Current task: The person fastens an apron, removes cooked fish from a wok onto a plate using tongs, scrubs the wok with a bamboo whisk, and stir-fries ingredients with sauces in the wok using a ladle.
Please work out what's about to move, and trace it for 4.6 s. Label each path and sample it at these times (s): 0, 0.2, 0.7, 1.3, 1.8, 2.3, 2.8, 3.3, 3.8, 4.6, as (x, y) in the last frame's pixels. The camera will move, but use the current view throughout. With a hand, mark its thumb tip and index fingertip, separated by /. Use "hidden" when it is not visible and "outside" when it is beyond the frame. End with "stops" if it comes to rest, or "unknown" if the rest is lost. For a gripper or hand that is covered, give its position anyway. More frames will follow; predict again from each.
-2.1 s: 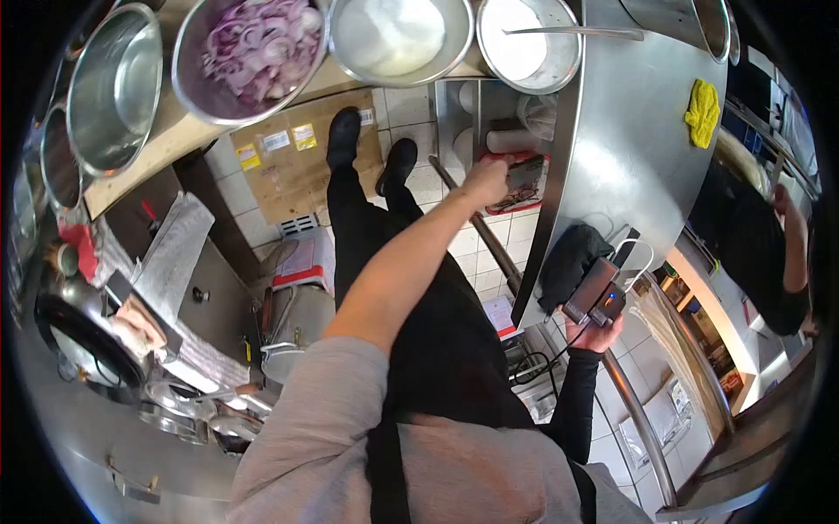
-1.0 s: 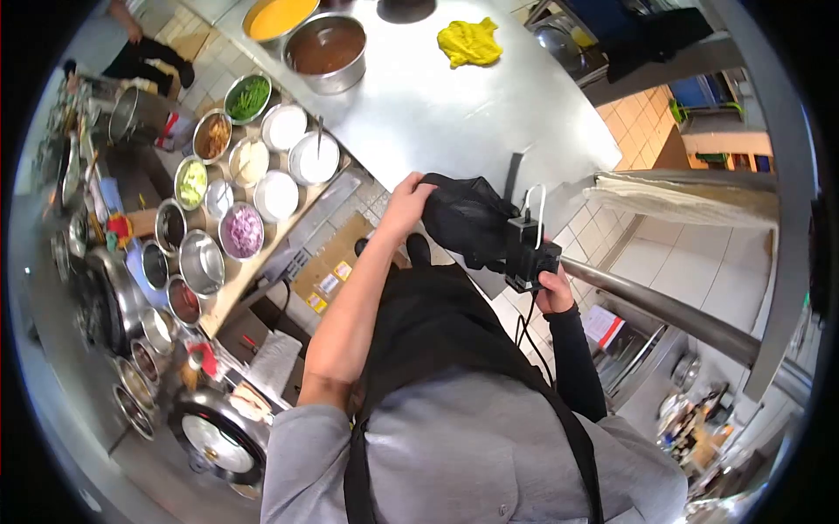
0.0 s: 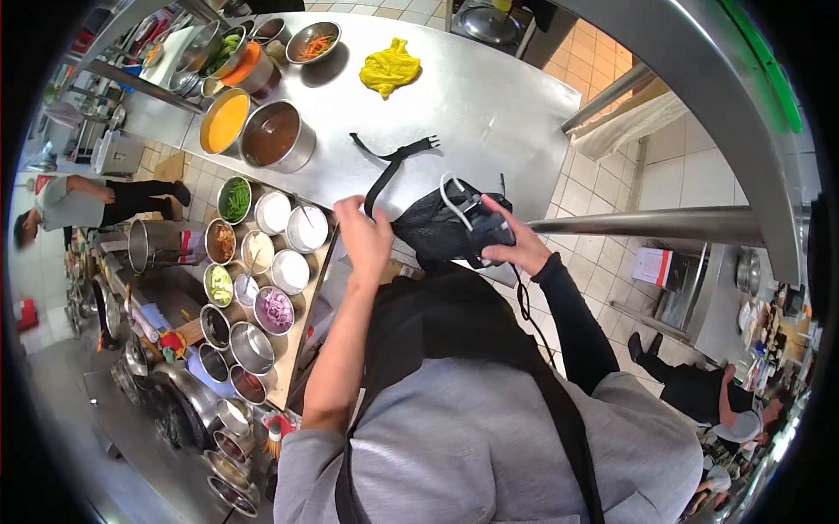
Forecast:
black waist pouch: (439, 225) (445, 223) (446, 207) (447, 207) (460, 226) (456, 238) (474, 239) (477, 237) (482, 234) (448, 235)
black device with power bank and cables: (486, 231) (490, 240) (481, 220) (452, 211) (471, 236) (469, 240) (471, 255) (470, 256) (478, 252) (430, 245)
left hand: (376, 210)/(363, 199) (404, 223)/(405, 209) (428, 265)/(422, 258) (506, 289)/(513, 268) (439, 264)/(424, 262) (460, 261)/(450, 280) (435, 239)/(440, 221) (444, 232)/(446, 224) (485, 231)/(478, 226) (409, 245)/(408, 233)
right hand: (487, 254)/(486, 198) (487, 242)/(480, 216) (476, 205)/(473, 209) (450, 215)/(445, 188) (476, 247)/(464, 217) (479, 263)/(466, 219) (483, 276)/(464, 239) (484, 279)/(464, 242) (475, 263)/(475, 244) (463, 247)/(459, 231)

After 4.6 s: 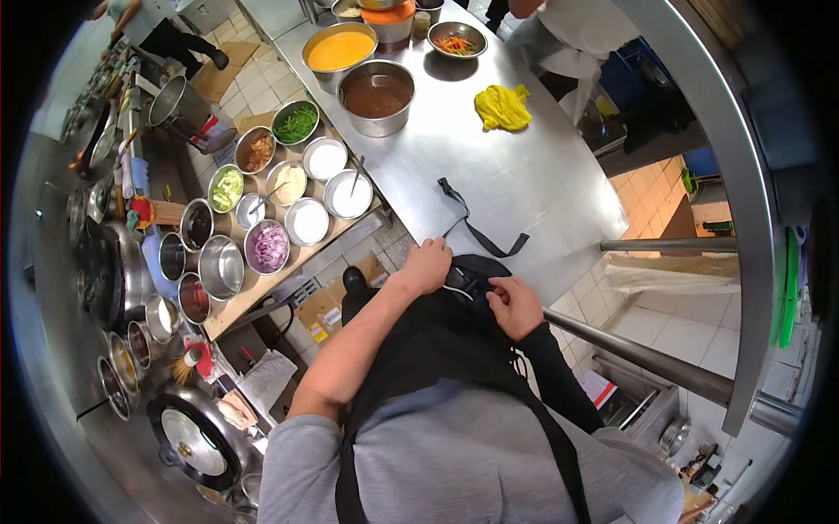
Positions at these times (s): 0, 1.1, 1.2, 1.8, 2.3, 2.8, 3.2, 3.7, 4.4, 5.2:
black waist pouch: (475, 279) (469, 292) (468, 294) (470, 296) (472, 298) (480, 297) (474, 285) (484, 289) (481, 293) (464, 250)
left hand: (436, 268)/(441, 256) (427, 270)/(424, 263) (427, 273)/(423, 265) (428, 266)/(431, 255) (428, 261)/(434, 255) (438, 260)/(441, 254) (429, 252)/(437, 244) (454, 262)/(462, 255) (448, 273)/(451, 255) (433, 422)/(440, 424)
right hand: (490, 298)/(492, 283) (458, 266)/(453, 254) (454, 268)/(449, 256) (451, 266)/(447, 254) (440, 259)/(440, 256) (455, 257)/(456, 261) (489, 266)/(484, 265) (513, 296)/(511, 293) (520, 332)/(517, 330) (429, 247)/(438, 229)

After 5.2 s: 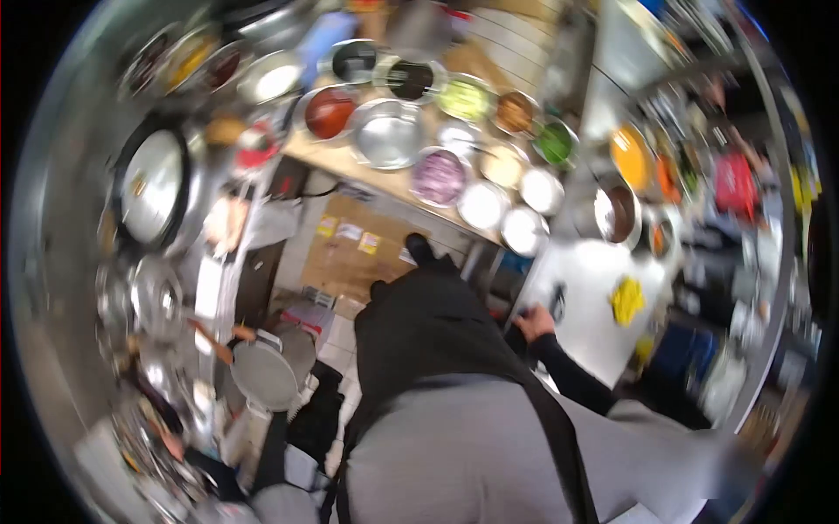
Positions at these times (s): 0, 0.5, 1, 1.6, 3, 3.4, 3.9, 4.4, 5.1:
left hand: (357, 401)/(358, 406) (435, 426)/(439, 429) (425, 428)/(429, 430) (395, 434)/(388, 433) (388, 457)/(389, 453) (401, 505)/(397, 497) (371, 384)/(381, 378) (397, 349)/(408, 352) (404, 310)/(411, 317)
right hand: (515, 318)/(529, 315) (535, 305)/(531, 304) (500, 293)/(494, 280) (487, 289)/(477, 273) (495, 270)/(494, 273) (566, 340)/(570, 340) (414, 343)/(415, 341) (423, 335)/(419, 339) (423, 300)/(414, 304)

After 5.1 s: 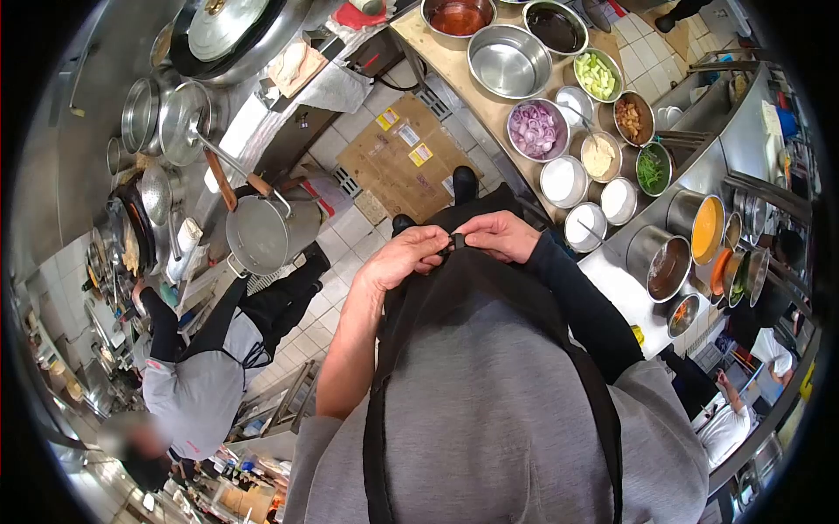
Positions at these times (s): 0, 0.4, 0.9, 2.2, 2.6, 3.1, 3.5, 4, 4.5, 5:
blue plastic water bottle: (550, 249) (550, 249) (550, 249) (550, 249) (557, 257) (561, 264) (561, 264) (561, 264) (567, 262) (585, 267)
white square plate: hidden hidden hidden hidden hidden hidden hidden hidden (548, 282) (518, 272)
left hand: (445, 237)/(448, 248) (453, 226)/(457, 229) (373, 262)/(372, 254) (380, 227)/(384, 221) (533, 256)/(552, 235) (538, 255)/(557, 242) (539, 255)/(556, 243) (538, 256)/(556, 243) (544, 256)/(561, 242) (564, 261)/(579, 249)
right hand: (468, 238)/(457, 236) (461, 228)/(459, 224) (470, 248)/(480, 236) (538, 271)/(536, 267) (565, 287)/(566, 281) (588, 281)/(591, 285) (608, 272)/(612, 277) (610, 271)/(615, 277) (585, 295)/(589, 302) (501, 285)/(505, 286)

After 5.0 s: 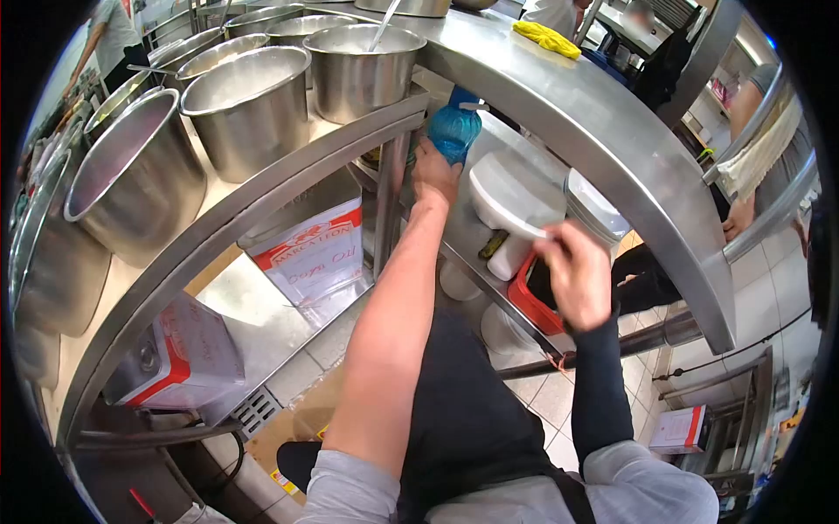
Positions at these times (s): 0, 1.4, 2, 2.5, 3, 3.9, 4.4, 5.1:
white square plate: (515, 194) hidden hidden hidden hidden (107, 132) stops

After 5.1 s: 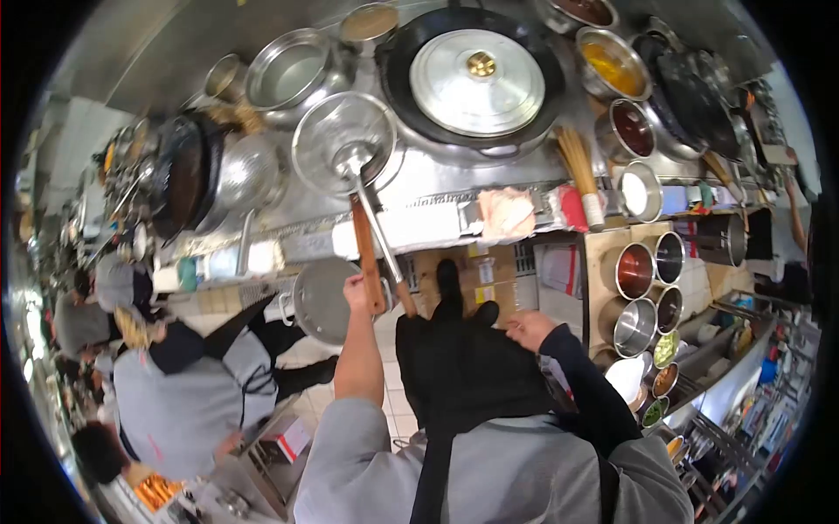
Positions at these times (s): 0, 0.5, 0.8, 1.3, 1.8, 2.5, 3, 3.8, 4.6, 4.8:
metal tongs: hidden (308, 275) (308, 238) (581, 123) (632, 153) (574, 127) (525, 107) (490, 105) (522, 110) (522, 102)
round metal wok lid with brass knob: (477, 83) (477, 83) (477, 83) (477, 83) (480, 81) (329, 39) (326, 117) stops
left hand: (363, 274)/(361, 272) (291, 275)/(279, 278) (445, 294)/(440, 294) (617, 232)/(626, 224) (492, 66)/(477, 53) (311, 26)/(283, 23) (310, 98)/(281, 100) (429, 218)/(417, 206) stops
right hand: (510, 333)/(509, 322) (392, 301)/(388, 299) (381, 185)/(346, 228) (623, 142)/(579, 134) (641, 176)/(632, 191) (590, 168)/(599, 168) (539, 138)/(553, 132) (499, 129)/(513, 123) (537, 133)/(552, 138) (535, 131)/(549, 132)

